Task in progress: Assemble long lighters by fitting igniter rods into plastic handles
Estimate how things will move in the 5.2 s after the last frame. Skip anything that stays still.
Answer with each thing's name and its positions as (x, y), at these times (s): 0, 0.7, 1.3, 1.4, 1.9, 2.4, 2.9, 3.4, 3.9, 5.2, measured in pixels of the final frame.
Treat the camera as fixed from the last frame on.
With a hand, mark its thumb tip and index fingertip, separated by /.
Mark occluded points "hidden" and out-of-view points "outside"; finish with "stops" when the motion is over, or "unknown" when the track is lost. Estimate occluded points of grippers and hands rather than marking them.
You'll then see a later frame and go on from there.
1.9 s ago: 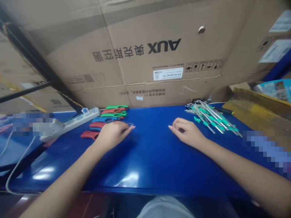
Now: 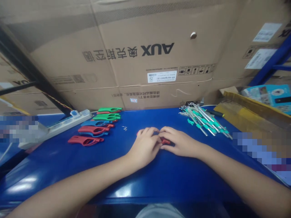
red plastic handle half: (156, 137) (152, 137) (153, 136) (153, 136) (152, 136) (153, 136) (152, 136) (152, 136) (152, 136) (146, 133)
red plastic handle half: (156, 140) (153, 140) (156, 152) (156, 152) (155, 147) (154, 147) (155, 148) (154, 147) (154, 146) (149, 146)
left hand: (161, 144)/(161, 145) (148, 143)/(149, 130) (146, 142)/(150, 134) (149, 147)/(152, 141) (147, 144)/(152, 142) (147, 146)/(151, 141) (145, 147)/(149, 142) (145, 145)/(148, 142) (145, 145)/(149, 142) (144, 151)/(149, 145)
right hand: (162, 147)/(160, 143) (163, 140)/(166, 139) (166, 146)/(176, 145) (166, 147)/(168, 141) (165, 142)/(164, 141) (165, 141)/(163, 141) (166, 143)/(163, 142) (166, 142)/(162, 141) (164, 143)/(162, 142) (186, 111)/(187, 113)

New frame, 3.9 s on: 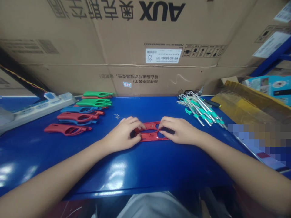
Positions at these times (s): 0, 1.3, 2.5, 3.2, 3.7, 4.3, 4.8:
red plastic handle half: (149, 125) (140, 124) stops
red plastic handle half: (151, 137) (146, 137) (142, 134) stops
metal igniter rod with green tip and wires: hidden (188, 102) (165, 125) (163, 131) (162, 132) (162, 134) (162, 135)
left hand: (139, 135)/(144, 132) (138, 141)/(144, 135) (144, 133)/(148, 121) (142, 132)/(146, 129) (143, 134)/(144, 132) (139, 133)/(142, 133) (138, 133)/(142, 133)
right hand: (161, 133)/(159, 131) (187, 100)/(187, 102) (164, 127)/(162, 125) (163, 134)/(159, 134) (163, 134)/(158, 134) (163, 135)/(159, 135) (160, 135)/(158, 135)

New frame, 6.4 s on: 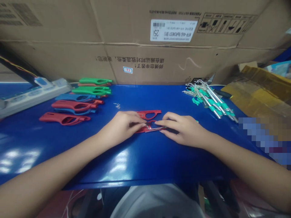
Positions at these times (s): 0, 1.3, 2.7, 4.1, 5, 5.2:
red plastic handle half: (144, 128) (146, 129) (146, 129) (148, 132) (150, 132) (151, 132)
metal igniter rod with green tip and wires: (168, 127) (171, 127) (170, 127) (174, 127) stops
left hand: (146, 124)/(149, 125) (147, 128)/(153, 128) (149, 127)/(152, 128) (153, 134)/(158, 129) stops
right hand: (163, 130)/(156, 125) (162, 130)/(162, 131) (164, 131)/(163, 131) (163, 125)/(160, 126) (168, 124)/(162, 126) (168, 125)/(161, 126)

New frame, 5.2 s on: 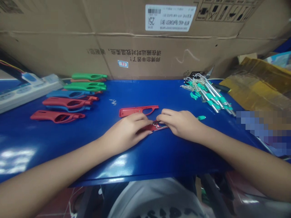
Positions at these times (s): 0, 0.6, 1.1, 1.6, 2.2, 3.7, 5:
left hand: (151, 131)/(155, 126) (152, 132)/(153, 127) (151, 131)/(155, 125) (148, 129)/(152, 126) (148, 130)/(151, 125) (150, 133)/(160, 131) (149, 133)/(157, 131)
right hand: (166, 121)/(159, 122) (162, 122)/(159, 123) (161, 122)/(161, 124) (161, 132)/(159, 130) (162, 127)/(161, 126) (163, 124)/(164, 125) (162, 130)/(161, 129)

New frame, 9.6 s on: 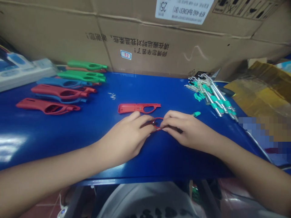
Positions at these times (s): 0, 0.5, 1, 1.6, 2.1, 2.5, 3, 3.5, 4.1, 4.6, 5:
metal igniter rod with green tip and wires: (173, 122) (173, 122) (176, 121) (174, 120) (174, 121) (177, 122) (182, 124) stops
small green plastic trigger: (198, 97) (198, 97) (198, 97) (198, 97) (198, 97) (198, 97) (198, 96) (184, 100) (178, 103) (174, 105) (174, 105)
left hand: (148, 133)/(157, 130) (149, 133)/(157, 129) (149, 134)/(158, 129) (149, 134)/(159, 128) (148, 133)/(159, 128) (147, 132)/(157, 126) (145, 131)/(156, 127) (142, 131)/(157, 129) (148, 128)/(152, 127) (147, 121)/(149, 120) (144, 113)/(142, 117)
right hand: (165, 128)/(161, 130) (165, 130)/(165, 130) (164, 136)/(164, 128) (166, 133)/(166, 128) (166, 132)/(165, 129) (168, 134)/(164, 129) (198, 99)/(198, 95) (183, 105)/(185, 103) (179, 109)/(177, 104) (180, 109)/(179, 107) (181, 100)/(189, 111)

